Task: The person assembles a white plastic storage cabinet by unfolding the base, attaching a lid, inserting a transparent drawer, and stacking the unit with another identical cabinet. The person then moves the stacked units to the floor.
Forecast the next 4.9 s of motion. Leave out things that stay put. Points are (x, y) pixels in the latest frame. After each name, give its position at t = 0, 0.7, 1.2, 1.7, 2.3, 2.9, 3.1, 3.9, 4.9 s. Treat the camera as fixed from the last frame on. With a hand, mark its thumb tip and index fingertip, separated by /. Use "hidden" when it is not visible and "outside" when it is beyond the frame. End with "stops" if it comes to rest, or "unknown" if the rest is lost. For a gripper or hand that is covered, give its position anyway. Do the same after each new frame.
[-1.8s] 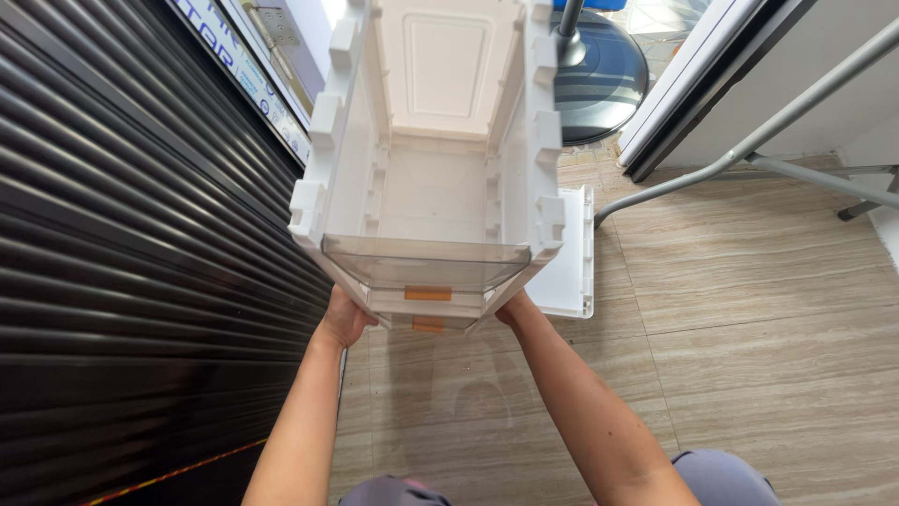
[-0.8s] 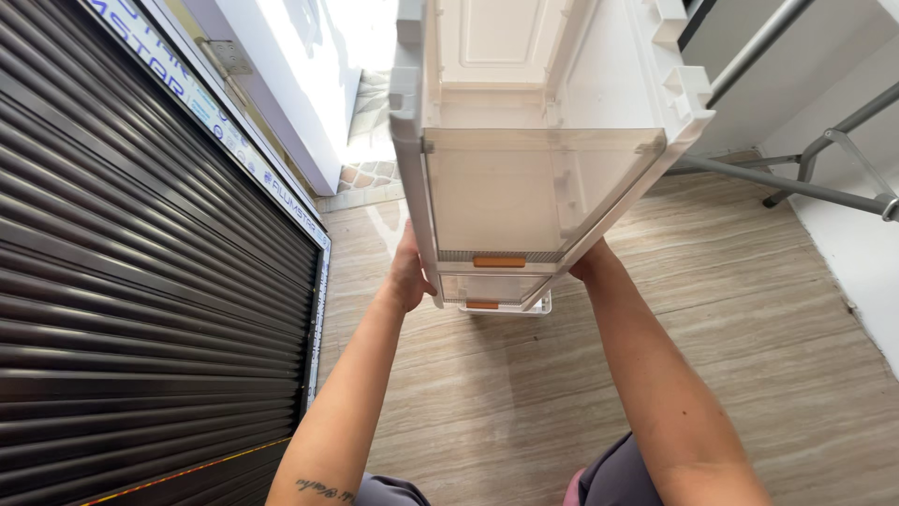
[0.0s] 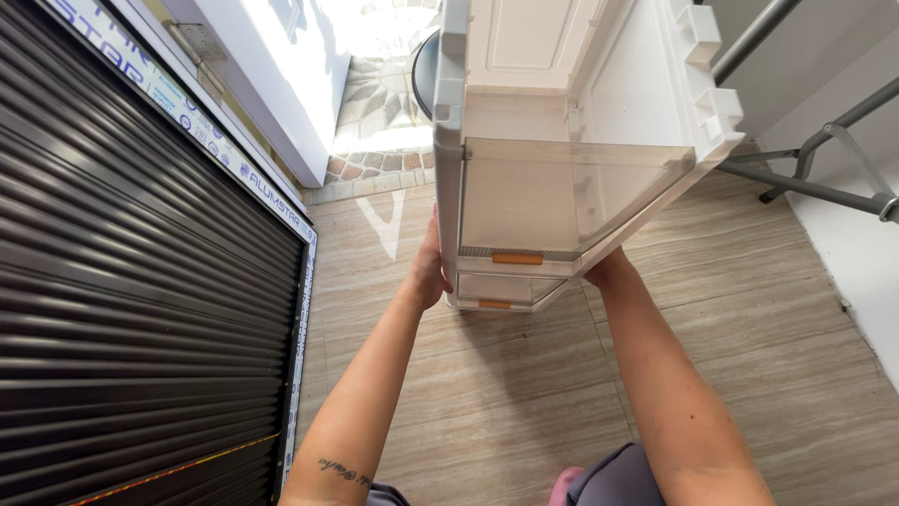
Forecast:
white two-tier open-top plastic cabinet: (545, 169) (545, 166) (549, 158) (543, 154) (545, 155) (529, 157) (514, 158) (452, 167) outside
left hand: (433, 211)/(454, 214) (432, 211)/(467, 220) (438, 214)/(466, 216) (432, 213)/(458, 210) (435, 215)/(455, 218) (425, 228)/(435, 229) (413, 236)/(424, 238) (365, 245)/(377, 243) outside
right hand: (579, 213)/(565, 208) (588, 207)/(575, 198) (594, 206)/(582, 199) (581, 226)/(565, 222) (560, 273)/(546, 279) (549, 280)/(535, 281) (542, 280)/(529, 280) (513, 256)/(504, 253) outside

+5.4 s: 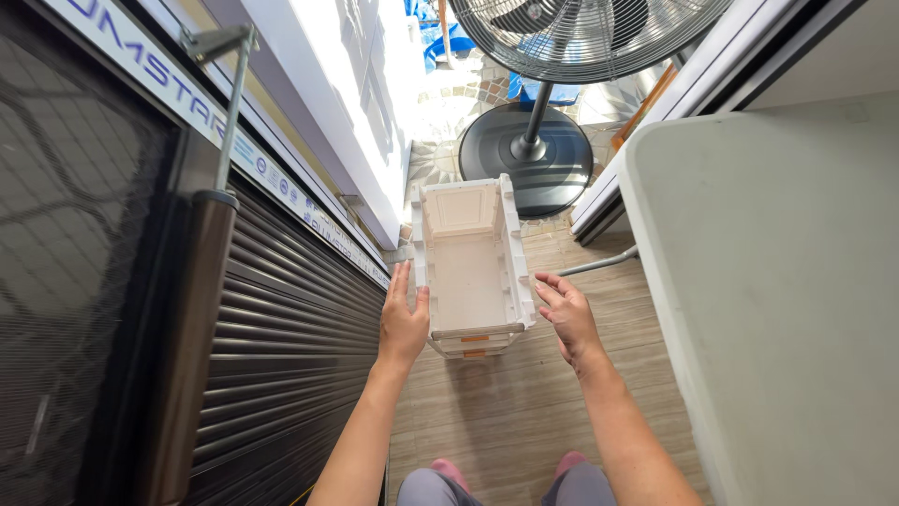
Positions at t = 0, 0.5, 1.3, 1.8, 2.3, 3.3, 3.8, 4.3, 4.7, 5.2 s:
left hand: (425, 287)/(406, 262) (467, 313)/(452, 268) (725, 473)/(720, 404) outside outside outside outside outside outside outside/(898, 328)
right hand: (540, 287)/(534, 277) (674, 334)/(656, 321) outside outside outside unknown

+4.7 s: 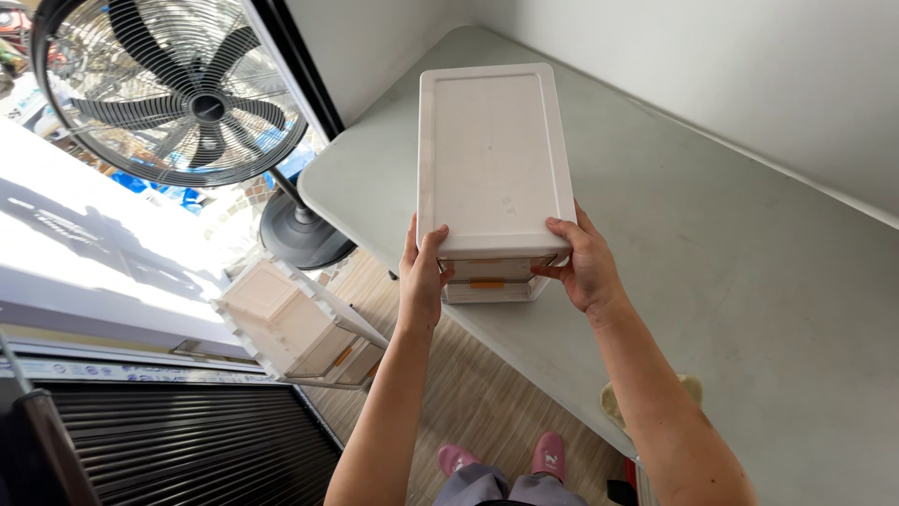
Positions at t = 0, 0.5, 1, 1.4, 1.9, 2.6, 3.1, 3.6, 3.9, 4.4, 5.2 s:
white single-tier lidded plastic cabinet: (493, 186) (372, 193) (268, 226) (233, 262) (240, 273) (236, 274) (245, 272) (239, 265) (241, 264) (244, 264) (260, 252)
left hand: (441, 231)/(421, 212) (304, 262)/(295, 243) (201, 303)/(201, 293) (178, 339)/(173, 329) (193, 340)/(187, 330) (196, 337)/(191, 337) (196, 328)/(204, 326) (209, 323)/(190, 305) (212, 325)/(195, 310) (218, 331)/(200, 314) (210, 312)/(200, 292)
right hand: (553, 221)/(554, 192) (406, 223)/(418, 189) (290, 240)/(302, 208) (254, 272)/(263, 242) (254, 276)/(256, 247) (252, 272)/(260, 252) (266, 267)/(276, 253) (270, 280)/(260, 245) (279, 277)/(266, 246) (282, 281)/(270, 249) (303, 287)/(290, 250)

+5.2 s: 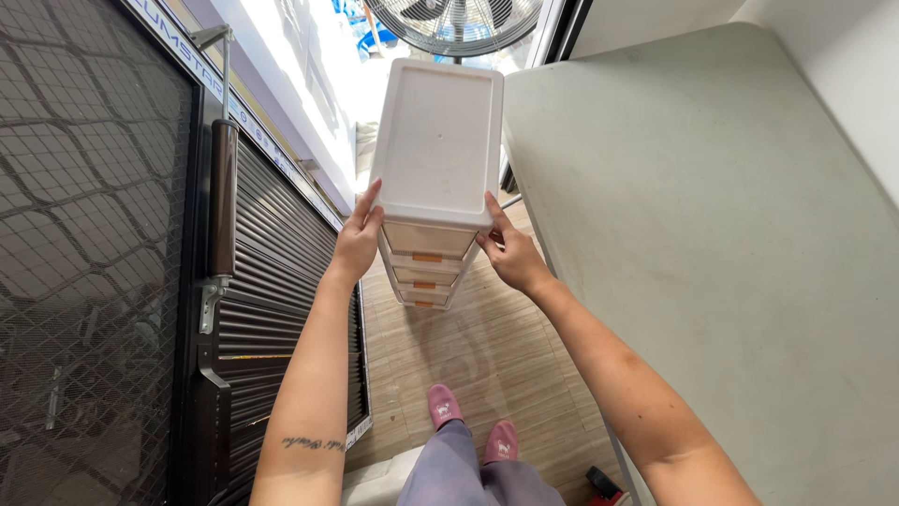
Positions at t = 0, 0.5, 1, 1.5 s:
white single-tier lidded plastic cabinet: (437, 166) (432, 169) (429, 186) (436, 200)
left hand: (382, 207)/(380, 179) (376, 211)/(372, 184) (389, 249)/(377, 218) (401, 264)/(366, 228)
right hand: (478, 238)/(488, 192) (486, 235)/(482, 189) (512, 245)/(491, 198) (497, 261)/(499, 217)

